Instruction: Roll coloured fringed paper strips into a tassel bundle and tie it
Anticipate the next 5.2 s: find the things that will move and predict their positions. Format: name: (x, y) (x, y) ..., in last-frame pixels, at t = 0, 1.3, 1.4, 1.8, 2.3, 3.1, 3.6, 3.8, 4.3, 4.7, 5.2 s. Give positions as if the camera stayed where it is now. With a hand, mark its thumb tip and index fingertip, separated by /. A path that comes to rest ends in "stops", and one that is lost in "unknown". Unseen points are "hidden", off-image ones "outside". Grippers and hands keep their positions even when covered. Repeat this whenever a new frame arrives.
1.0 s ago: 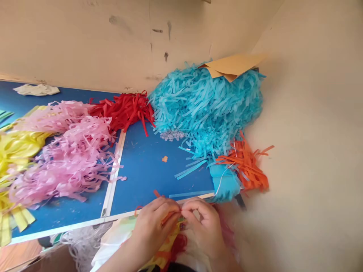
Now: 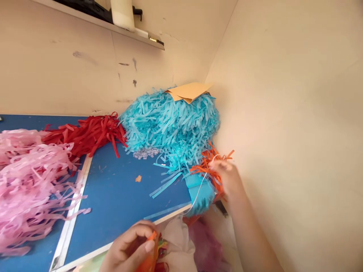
orange paper tassel: (150, 255) outside outside outside (155, 261) stops
white string: (201, 185) (158, 235) (164, 237) (174, 219) (204, 218) (195, 211) hidden hidden hidden hidden hidden
blue paper tassel: hidden hidden hidden hidden (182, 158) (152, 134) (122, 254) (105, 259) outside outside outside
left hand: (155, 233)/(156, 239) (157, 236)/(146, 236) (156, 237)/(147, 233) (162, 243)/(163, 230) (188, 175)/(189, 176) (145, 132)/(145, 132) outside/(122, 238) (96, 270)/(101, 244) outside outside (113, 267)/(113, 268)
right hand: (204, 165)/(205, 170) (160, 238)/(156, 239) (159, 241)/(156, 226) (185, 219)/(179, 226) (216, 200)/(210, 204) (199, 178)/(195, 178) (137, 226)/(135, 234) (128, 237)/(126, 246) (106, 267)/outside outside (123, 257)/(119, 271)

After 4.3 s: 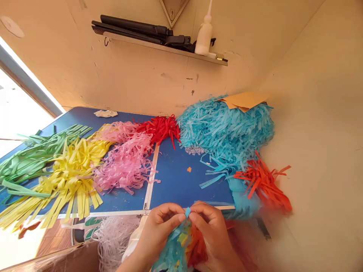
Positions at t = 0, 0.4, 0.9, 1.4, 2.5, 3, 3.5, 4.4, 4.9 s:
orange paper tassel: (197, 246) (197, 246) (197, 246) (197, 246) (197, 246) (202, 250) (203, 255) hidden hidden
white string: hidden hidden hidden hidden (197, 214) (261, 201) (238, 208) hidden hidden
blue paper tassel: (175, 243) (169, 261) (187, 248) (195, 256) (197, 249) (193, 269) (161, 247) hidden hidden
left hand: (188, 215)/(184, 216) (185, 222)/(183, 223) (188, 218)/(188, 219) (197, 225)/(193, 222) (196, 223)/(193, 225) (207, 218)/(212, 220) (193, 238)/(198, 239) (161, 133)/(162, 133) (152, 117)/(150, 118)
right hand: (188, 214)/(185, 218) (188, 221)/(188, 226) (196, 214)/(193, 222) (198, 216)/(196, 223) (199, 222)/(195, 221) unknown

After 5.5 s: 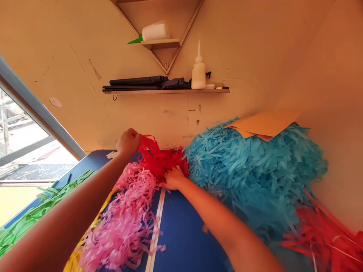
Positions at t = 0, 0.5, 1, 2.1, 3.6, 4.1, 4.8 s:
red fringed paper sheet: (152, 154) (153, 159) (135, 241) (154, 247) (203, 257) (204, 256) (206, 254)
left hand: (138, 135)/(138, 137) (146, 156)/(146, 161) (131, 251)/(139, 258) outside/(138, 250) (189, 246)/(188, 253) (189, 246)/(185, 253) (193, 271)/(199, 259)
right hand: (158, 185)/(165, 177) (164, 176)/(165, 165) (151, 263)/(146, 235) (155, 238)/(159, 212) (217, 249)/(221, 260) (218, 249)/(224, 262) outside/(216, 261)

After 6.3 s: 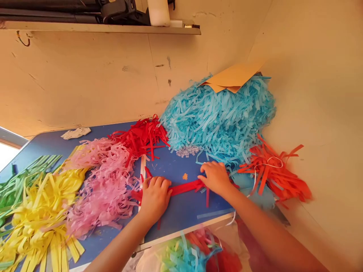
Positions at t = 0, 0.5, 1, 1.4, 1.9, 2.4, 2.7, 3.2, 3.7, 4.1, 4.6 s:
red fringed paper sheet: (185, 187) (181, 188) (179, 190) (182, 191) (182, 189) (179, 190) (178, 189) (182, 193) (182, 192) (180, 191) (180, 231)
left hand: (169, 187)/(170, 188) (175, 196)/(176, 194) (171, 193)/(172, 196) (169, 193)/(169, 198) (169, 192)/(167, 196) (175, 193)/(177, 194) (175, 189)/(177, 192) (168, 197)/(170, 198) (170, 192)/(170, 196) (177, 195)/(181, 194) (165, 217)/(171, 217)
right hand: (198, 175)/(201, 175) (187, 189)/(188, 190) (187, 187)/(187, 189) (194, 185)/(196, 187) (196, 182)/(198, 184) (184, 186)/(187, 190) (181, 186)/(184, 188) (193, 186)/(195, 189) (195, 185)/(198, 187) (183, 189)/(186, 193) (168, 225)/(179, 225)

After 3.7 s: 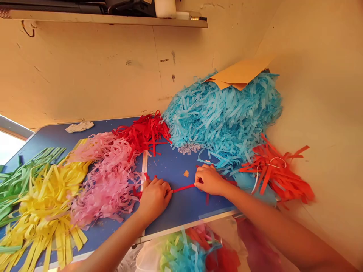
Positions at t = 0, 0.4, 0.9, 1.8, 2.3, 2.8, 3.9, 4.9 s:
red fringed paper sheet: (183, 189) (181, 188) (181, 226) (156, 235) (169, 242) (171, 239) (196, 249) outside
left hand: (171, 188)/(171, 192) (178, 192)/(182, 190) (166, 211)/(173, 212) (152, 207)/(159, 206) (167, 207)/(171, 206) (170, 206)/(174, 207) (202, 239)/(204, 236) (216, 243)/(226, 249)
right hand: (196, 182)/(199, 184) (184, 186)/(186, 190) (170, 219)/(180, 220) (188, 157)/(185, 158) (195, 155)/(192, 155) (198, 150)/(193, 150) (208, 237)/(206, 232) (226, 241)/(223, 243)

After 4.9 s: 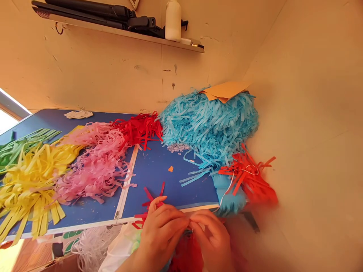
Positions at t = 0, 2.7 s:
right hand: (192, 222)/(189, 222) (262, 165)/(255, 166)

